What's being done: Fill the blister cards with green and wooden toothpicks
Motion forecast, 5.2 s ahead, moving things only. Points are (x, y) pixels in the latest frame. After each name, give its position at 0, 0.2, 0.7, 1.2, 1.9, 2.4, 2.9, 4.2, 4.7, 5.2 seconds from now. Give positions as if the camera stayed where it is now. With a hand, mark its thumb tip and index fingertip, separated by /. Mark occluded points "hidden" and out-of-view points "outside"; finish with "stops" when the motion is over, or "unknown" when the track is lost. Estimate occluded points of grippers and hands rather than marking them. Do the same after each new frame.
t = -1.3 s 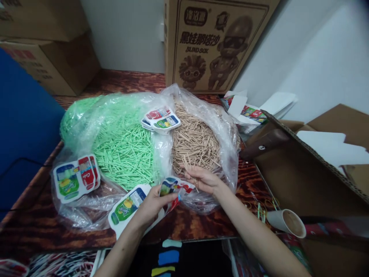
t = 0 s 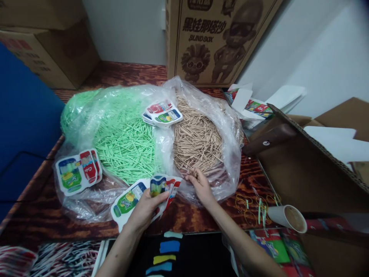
soda-print blister card: (165, 190) (167, 190) (167, 190) (167, 193) (167, 196) (159, 191) (155, 190) (160, 193) (164, 194) (158, 192)
bunch of wooden toothpicks: (192, 172) (192, 172) (192, 169) (204, 134) (193, 174) (192, 177) (190, 180) (185, 177) (177, 169) (162, 183)
left hand: (171, 192)/(172, 188) (173, 192)/(173, 188) (173, 195)/(173, 192) (172, 198)/(172, 193) (171, 200)/(171, 194) (165, 194)/(164, 187) (159, 192)/(158, 185) (162, 191)/(162, 188) (166, 192)/(166, 190) (159, 188)/(161, 188)
right hand: (189, 174)/(189, 174) (189, 175)/(188, 176) (190, 167)/(188, 167) (200, 136)/(203, 139) (190, 172)/(190, 172) (190, 177)/(186, 180) (187, 180)/(181, 181) (182, 177)/(177, 179) (175, 161)/(174, 165) (171, 181)/(165, 182)

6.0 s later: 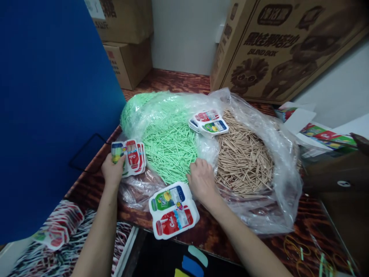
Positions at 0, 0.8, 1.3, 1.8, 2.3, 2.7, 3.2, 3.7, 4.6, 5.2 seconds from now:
soda-print blister card: (174, 209) (174, 209) (174, 209) (174, 209) (174, 209) (174, 209) (179, 211) (178, 210) (207, 218) (213, 216)
bunch of green toothpicks: hidden (192, 148) (199, 151) (213, 201) (210, 215) (209, 214) (211, 213) (211, 211) (234, 196) (208, 190)
right hand: (190, 173)/(190, 172) (191, 146)/(192, 150) (195, 148)/(197, 144) (206, 202)/(202, 201) (206, 213)/(201, 214) (206, 214)/(201, 215) (207, 212)/(201, 214) (207, 211)/(202, 213) (230, 193)/(226, 193) (208, 192)/(203, 187)

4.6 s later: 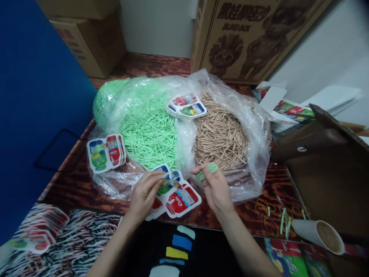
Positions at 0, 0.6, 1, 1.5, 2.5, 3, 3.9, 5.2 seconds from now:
soda-print blister card: (178, 194) (187, 192) (186, 186) (184, 183) (193, 191) (193, 196) (217, 200) (215, 203)
bunch of green toothpicks: (207, 172) (180, 169) hidden hidden hidden hidden hidden hidden
left hand: (159, 181)/(165, 179) (172, 177)/(177, 176) (174, 177)/(178, 174) (180, 184)/(180, 186) (197, 192)/(195, 194) (196, 195)/(197, 195) (218, 198)/(221, 194) (216, 200)/(221, 198)
right hand: (203, 169)/(200, 169) (179, 170)/(177, 167) (187, 176)/(180, 172) (194, 178)/(193, 183) (198, 185)/(207, 198) (231, 169)/(229, 173) (226, 171)/(222, 171) (227, 158)/(229, 161)

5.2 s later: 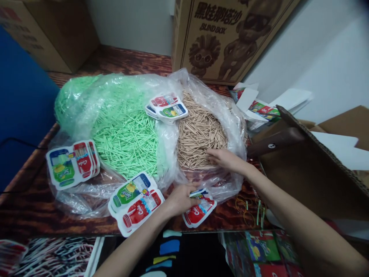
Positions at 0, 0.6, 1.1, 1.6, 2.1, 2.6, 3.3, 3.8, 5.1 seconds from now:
soda-print blister card: (199, 206) (198, 208) (204, 199) (200, 201) (199, 201) (202, 201) (189, 223) (186, 221) (179, 213)
bunch of wooden toothpicks: hidden hidden hidden hidden (208, 148) (210, 153) (200, 168) (202, 173) (202, 179)
left hand: (200, 203)/(205, 201) (200, 204)/(207, 198) (204, 197)/(208, 195) (202, 199)/(206, 196) (200, 199)/(206, 196) (202, 198)/(208, 195) (192, 219)/(194, 210) (190, 217)/(191, 210) (182, 210)/(181, 205)
right hand: (209, 159)/(211, 162) (208, 172)/(206, 172) (212, 159)/(212, 164) (209, 164)/(207, 164) (206, 148)/(207, 151) (205, 145)/(207, 143) (197, 168)/(198, 165) (197, 171)/(193, 170) (195, 176)/(189, 178)

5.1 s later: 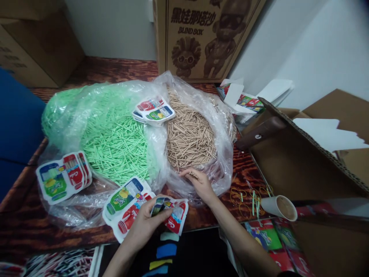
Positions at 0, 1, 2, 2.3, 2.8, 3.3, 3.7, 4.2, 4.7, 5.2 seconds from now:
soda-print blister card: (170, 212) (153, 192) (158, 195) (157, 194) (161, 192) (163, 196) (161, 194) (162, 187) (152, 189) (33, 196)
bunch of wooden toothpicks: (193, 176) (180, 176) (184, 146) (183, 143) (178, 160) (173, 167) (173, 171) (165, 174) hidden hidden
left hand: (173, 209)/(173, 204) (156, 192)/(155, 193) (161, 195)/(160, 194) (159, 194)/(159, 196) (164, 191)/(164, 190) (167, 194)/(164, 194) (165, 191)/(161, 195) (162, 187)/(164, 183) (156, 185)/(159, 182) (40, 192)/(39, 190)
right hand: (185, 174)/(180, 177) (174, 176)/(168, 180) (185, 149)/(181, 151) (183, 145)/(179, 147) (176, 155)/(176, 154) (169, 160)/(170, 163) (171, 168)/(174, 172) (171, 174)/(164, 162) (168, 180)/(161, 183) (139, 175)/(136, 181)

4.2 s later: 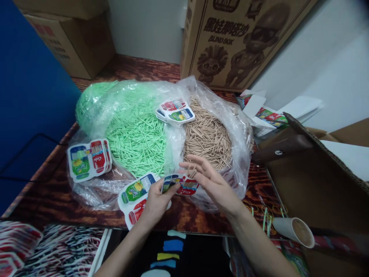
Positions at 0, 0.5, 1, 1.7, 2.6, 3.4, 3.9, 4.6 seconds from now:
soda-print blister card: (180, 185) (176, 183) (74, 171) (87, 161) (82, 159) stops
bunch of green toothpicks: hidden hidden hidden hidden hidden (155, 132) (158, 130) (161, 151)
left hand: (180, 184)/(180, 181) (177, 182)/(178, 180) (75, 168)/(72, 166) (81, 158)/(55, 151) (92, 158)/(78, 147) (138, 144)/(139, 140) (140, 136)/(141, 134) (144, 130)/(144, 137)
right hand: (196, 173)/(188, 161) (194, 178)/(186, 180) (160, 170)/(156, 174) (144, 159)/(142, 142) (150, 134)/(150, 136) (148, 127)/(151, 126) (149, 126)/(152, 125) (153, 141)/(155, 142)

